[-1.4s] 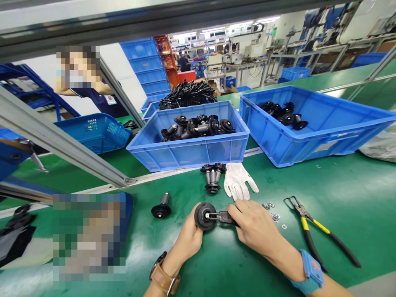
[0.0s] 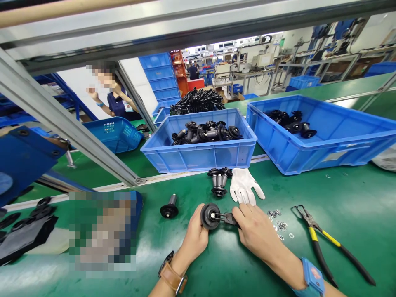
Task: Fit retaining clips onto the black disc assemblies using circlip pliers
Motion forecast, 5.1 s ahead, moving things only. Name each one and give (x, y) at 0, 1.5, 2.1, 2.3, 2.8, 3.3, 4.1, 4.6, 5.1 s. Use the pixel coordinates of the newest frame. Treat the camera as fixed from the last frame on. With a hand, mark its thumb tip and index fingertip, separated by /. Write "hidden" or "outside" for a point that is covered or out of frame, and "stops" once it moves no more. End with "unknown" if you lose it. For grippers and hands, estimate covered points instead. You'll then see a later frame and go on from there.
black disc assembly: (210, 216) (206, 217) (202, 214) (201, 213) (207, 214) (213, 220) (211, 224) (215, 225) (219, 225)
black-handled circlip pliers: (230, 219) (227, 226) (236, 215) (234, 242) (238, 243) stops
yellow-and-black circlip pliers: (319, 233) (319, 233) (319, 233) (319, 233) (317, 234) (254, 265) (238, 260) (247, 260) (256, 260)
left hand: (207, 220)/(215, 211) (210, 220)/(213, 215) (209, 215)/(207, 207) (210, 215)/(208, 207) (215, 219)/(213, 208) (216, 226)/(218, 214) (216, 234)/(218, 221) unknown
right hand: (244, 219)/(237, 222) (240, 228)/(233, 229) (235, 222)/(235, 218) (233, 244)/(235, 228) (312, 243)/(331, 231) (250, 268)/(248, 248) (240, 273)/(236, 251) unknown

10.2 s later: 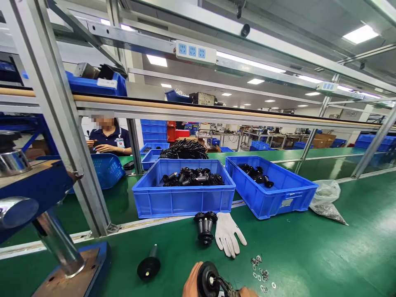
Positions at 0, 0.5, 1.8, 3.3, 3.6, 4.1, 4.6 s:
black disc assembly: hidden (208, 282) (207, 281) (206, 283) (197, 274) (165, 169) hidden
yellow-and-black circlip pliers: hidden outside outside outside (274, 264) (293, 255) (298, 258)

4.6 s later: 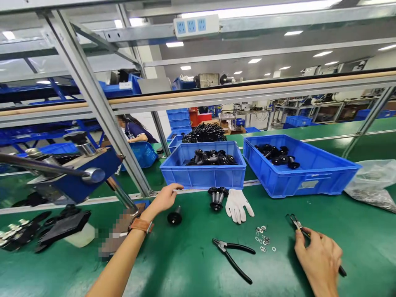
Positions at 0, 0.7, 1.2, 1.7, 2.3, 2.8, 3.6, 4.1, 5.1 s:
black disc assembly: (174, 218) (199, 208) (200, 212) (205, 216) (200, 215) (204, 219) (209, 229) (210, 231) (197, 216)
black-handled circlip pliers: (230, 252) (230, 252) (230, 252) (230, 252) (230, 252) (230, 252) (230, 252) (230, 252) (229, 236)
left hand: (176, 190)/(183, 186) (204, 211)/(204, 218) (206, 216)/(209, 212) (213, 220)/(215, 220) (209, 219)/(206, 222) (213, 224)/(212, 225) (223, 237)/(219, 239) (222, 242)/(215, 243) (207, 220)/(206, 221)
right hand: (298, 230)/(302, 229) (276, 234)/(276, 226) (261, 234)/(262, 233) (265, 232)/(265, 234) (273, 232)/(263, 228) (271, 235)/(267, 233) (221, 237)/(221, 223) (222, 237)/(218, 224) (226, 238)/(225, 227)

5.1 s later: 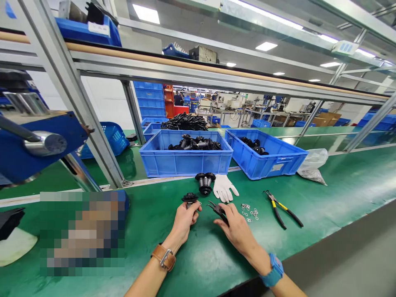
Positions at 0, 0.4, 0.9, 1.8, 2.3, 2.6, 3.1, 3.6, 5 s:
black disc assembly: (190, 200) (192, 201) (195, 203) (196, 203) (190, 203) (191, 208) (189, 211) stops
black-handled circlip pliers: (222, 214) (219, 213) (220, 217) (221, 214) (209, 199) (214, 204) (209, 210) stops
small metal retaining clip: hidden (205, 206) (207, 209) (207, 207) (196, 197) (197, 203) (192, 211) stops
left hand: (201, 202)/(198, 204) (205, 204)/(201, 207) (208, 205)/(204, 209) (208, 204)/(205, 212) (194, 204)/(196, 199) (200, 207)/(195, 210) (198, 205)/(190, 214) (195, 210)/(193, 215) (191, 213)/(193, 214)
right hand: (218, 217)/(217, 207) (219, 216)/(218, 210) (220, 219)/(218, 213) (226, 217)/(221, 214) (209, 200)/(207, 198) (214, 206)/(212, 205) (215, 213)/(211, 213) (216, 213)/(212, 215) (220, 217)/(213, 216)

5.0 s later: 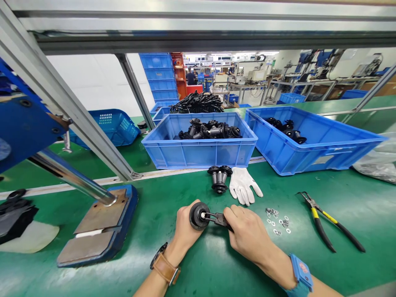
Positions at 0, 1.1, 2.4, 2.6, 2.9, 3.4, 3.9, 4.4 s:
left hand: (202, 216)/(204, 218) (201, 209)/(199, 216) (203, 214)/(208, 211) stops
right hand: (237, 227)/(229, 224) (228, 225)/(223, 224) (233, 224)/(227, 227) stops

